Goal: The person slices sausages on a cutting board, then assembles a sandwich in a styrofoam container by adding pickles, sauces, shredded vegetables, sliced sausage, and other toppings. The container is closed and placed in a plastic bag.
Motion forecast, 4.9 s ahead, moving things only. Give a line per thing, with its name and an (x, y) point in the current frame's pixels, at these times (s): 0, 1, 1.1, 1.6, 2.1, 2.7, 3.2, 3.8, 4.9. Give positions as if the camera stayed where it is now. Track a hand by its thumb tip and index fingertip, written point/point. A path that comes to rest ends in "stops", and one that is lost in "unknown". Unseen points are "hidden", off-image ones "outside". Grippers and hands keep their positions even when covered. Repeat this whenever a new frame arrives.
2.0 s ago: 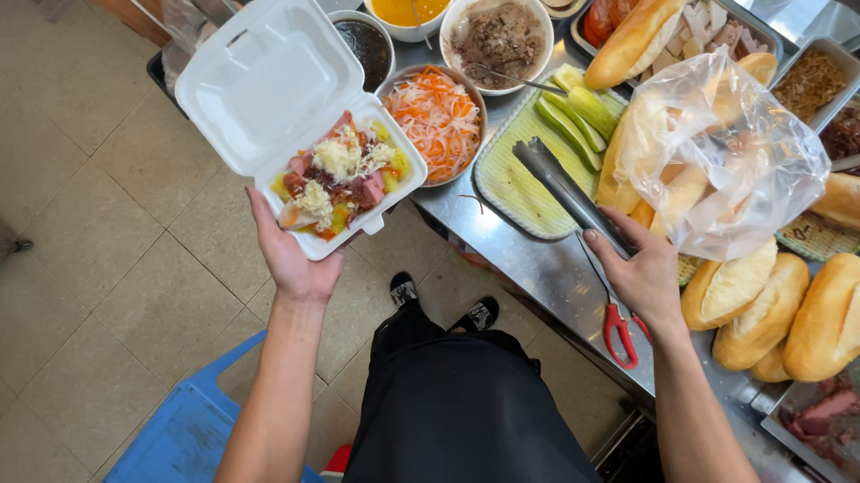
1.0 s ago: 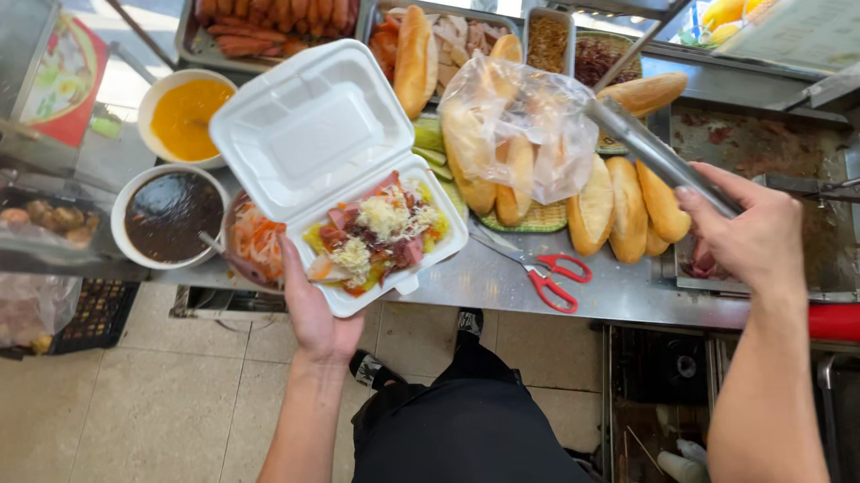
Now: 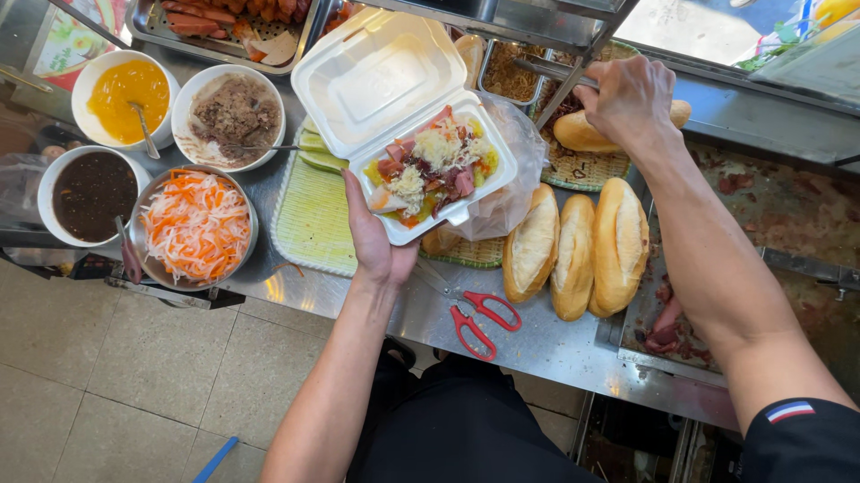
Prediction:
white styrofoam clamshell container: (403, 130) (491, 175) (476, 190) (240, 245) (82, 261) (34, 337) (17, 332) (5, 338) outside
metal tongs: (564, 74) (664, 279) (600, 306) (379, 293) (359, 220) (352, 255) stops
sauce ladle with brown handle: (125, 239) (125, 239) (125, 239) (125, 239) (142, 228) (162, 215) (92, 189) (70, 191) (137, 211)
pinch of fried shallots: hidden (552, 205) (494, 237) (278, 277) (150, 293) (116, 345) (90, 341) (76, 332) outside
left hand: (345, 173)/(388, 140) (431, 210)/(472, 185) (410, 224)/(454, 198) (171, 289)/(233, 250) (34, 344)/(83, 287) (13, 422)/(41, 359) outside/(31, 356) outside/(22, 355) outside
right hand: (579, 91)/(591, 81) (694, 322)/(708, 275) (634, 357)/(644, 307) (408, 358)/(420, 305) (382, 245)/(388, 219) (161, 243)/(167, 208) (129, 181)/(118, 171) (125, 143)/(133, 141) (328, 185)/(318, 181)

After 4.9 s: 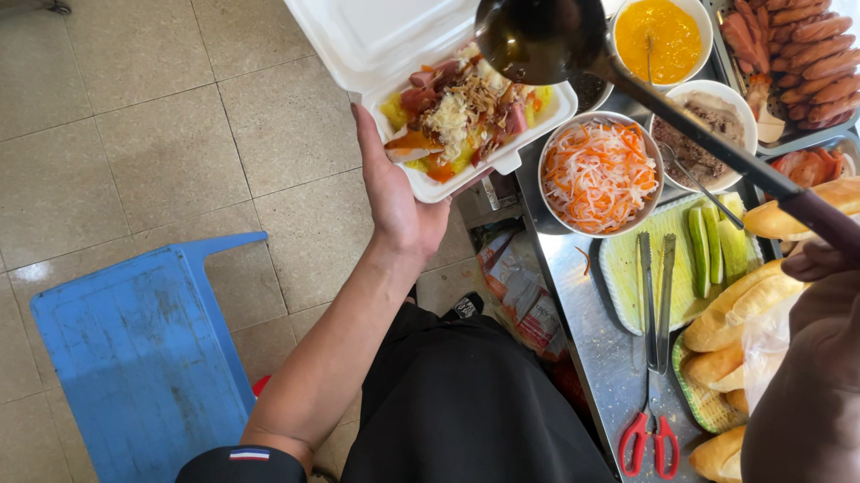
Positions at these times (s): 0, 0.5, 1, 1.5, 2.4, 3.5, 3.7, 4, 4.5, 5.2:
white styrofoam clamshell container: (427, 64) (459, 61) (466, 72) (540, 137) (639, 357) (624, 444) (621, 416) (645, 351) (681, 351) (612, 382)
sauce ladle with brown handle: (672, 114) (712, 103) (682, 98) (664, 106) (636, 118) stops
clear plastic bag: (773, 342) (773, 342) (773, 342) (773, 342) (773, 342) (773, 342) outside outside (761, 359) (644, 390)
pinch of fried shallots: (481, 107) (518, 106) (528, 117) (551, 172) hidden hidden hidden hidden hidden hidden
left hand: (357, 113)/(407, 76) (398, 103)/(446, 68) (417, 100)/(464, 70) (471, 94)/(517, 94) (749, 335)/(757, 384) (803, 354)/(792, 301) (814, 320)/(836, 283) (847, 318)/(859, 311) (695, 466)/(842, 455) (828, 467)/outside
right hand: outside/(816, 260) (858, 248)/(854, 224) (745, 157)/(746, 143) (629, 140)/(638, 128) outside/(761, 426) outside outside/(729, 473) (778, 452)/(760, 413) (793, 441)/(780, 398) (662, 412)/(652, 407)

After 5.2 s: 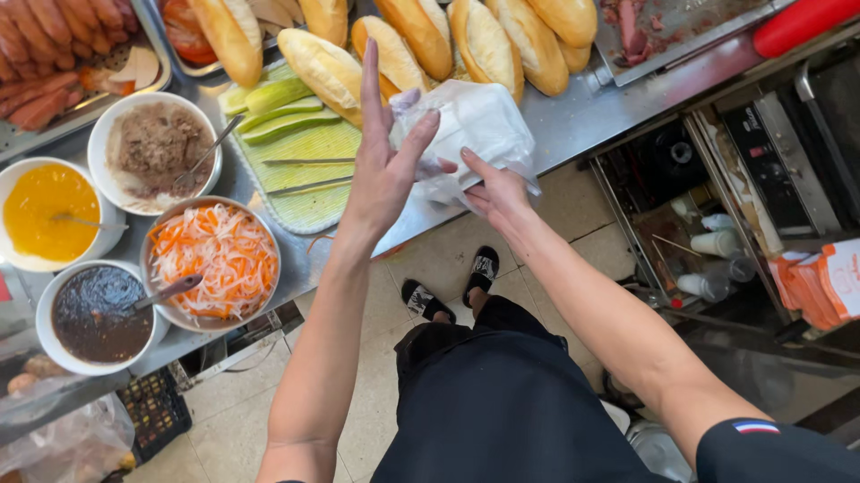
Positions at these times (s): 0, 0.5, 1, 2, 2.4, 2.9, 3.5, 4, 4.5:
white styrofoam clamshell container: (477, 134) (442, 142) (445, 107) stops
metal tongs: (320, 174) (320, 174) (320, 174) (320, 174) (320, 174) (283, 147) outside outside outside
clear plastic bag: (464, 141) (427, 142) (429, 123) (429, 123) (429, 123) (429, 123) (429, 123) hidden hidden
left hand: (440, 121)/(375, 43) (686, 104)/(690, 97) outside (771, 133)/(755, 146) (420, 270)/(410, 283) (345, 314)/(345, 307) (765, 170)/(742, 159) (851, 119)/(851, 109) outside
right hand: (467, 157)/(470, 154) (671, 175)/(658, 175) outside (825, 136)/(839, 119) (418, 217)/(400, 208) (325, 164)/(334, 144) outside outside/(851, 250) outside

